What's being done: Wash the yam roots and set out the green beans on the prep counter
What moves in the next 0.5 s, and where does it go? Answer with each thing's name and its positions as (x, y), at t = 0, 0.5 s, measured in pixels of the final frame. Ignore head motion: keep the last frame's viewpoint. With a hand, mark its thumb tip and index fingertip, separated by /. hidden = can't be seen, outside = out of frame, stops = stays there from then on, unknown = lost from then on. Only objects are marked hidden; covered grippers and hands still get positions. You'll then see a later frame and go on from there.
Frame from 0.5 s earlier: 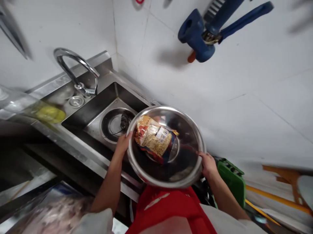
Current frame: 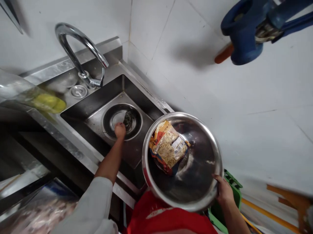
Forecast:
large steel basin: (178, 161) (183, 167)
left hand: (123, 124)/(123, 124) (135, 118)/(134, 117)

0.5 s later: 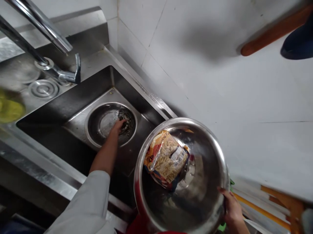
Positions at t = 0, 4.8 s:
large steel basin: (182, 177) (175, 150)
right hand: (217, 188)/(219, 188) (209, 174)/(205, 168)

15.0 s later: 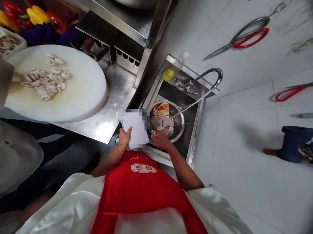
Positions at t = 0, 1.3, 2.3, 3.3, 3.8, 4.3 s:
wooden-handled cleaver: (149, 128) hidden (151, 124) (146, 145) (142, 145) (156, 143)
white notepad with blue edge: hidden (125, 133) (131, 136) (132, 124) stops

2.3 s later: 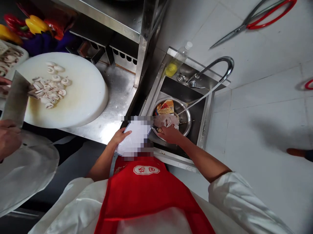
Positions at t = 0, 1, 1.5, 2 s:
wooden-handled cleaver: (154, 125) (149, 146) (144, 147) (159, 145)
white notepad with blue edge: (134, 137) (135, 125) stops
left hand: (132, 132)/(130, 131) (129, 124)/(128, 125) (129, 121)/(127, 123) (131, 121)/(128, 122)
right hand: (156, 134)/(160, 131) (164, 159)/(164, 156) (161, 152)/(159, 150) (175, 148)/(173, 148)

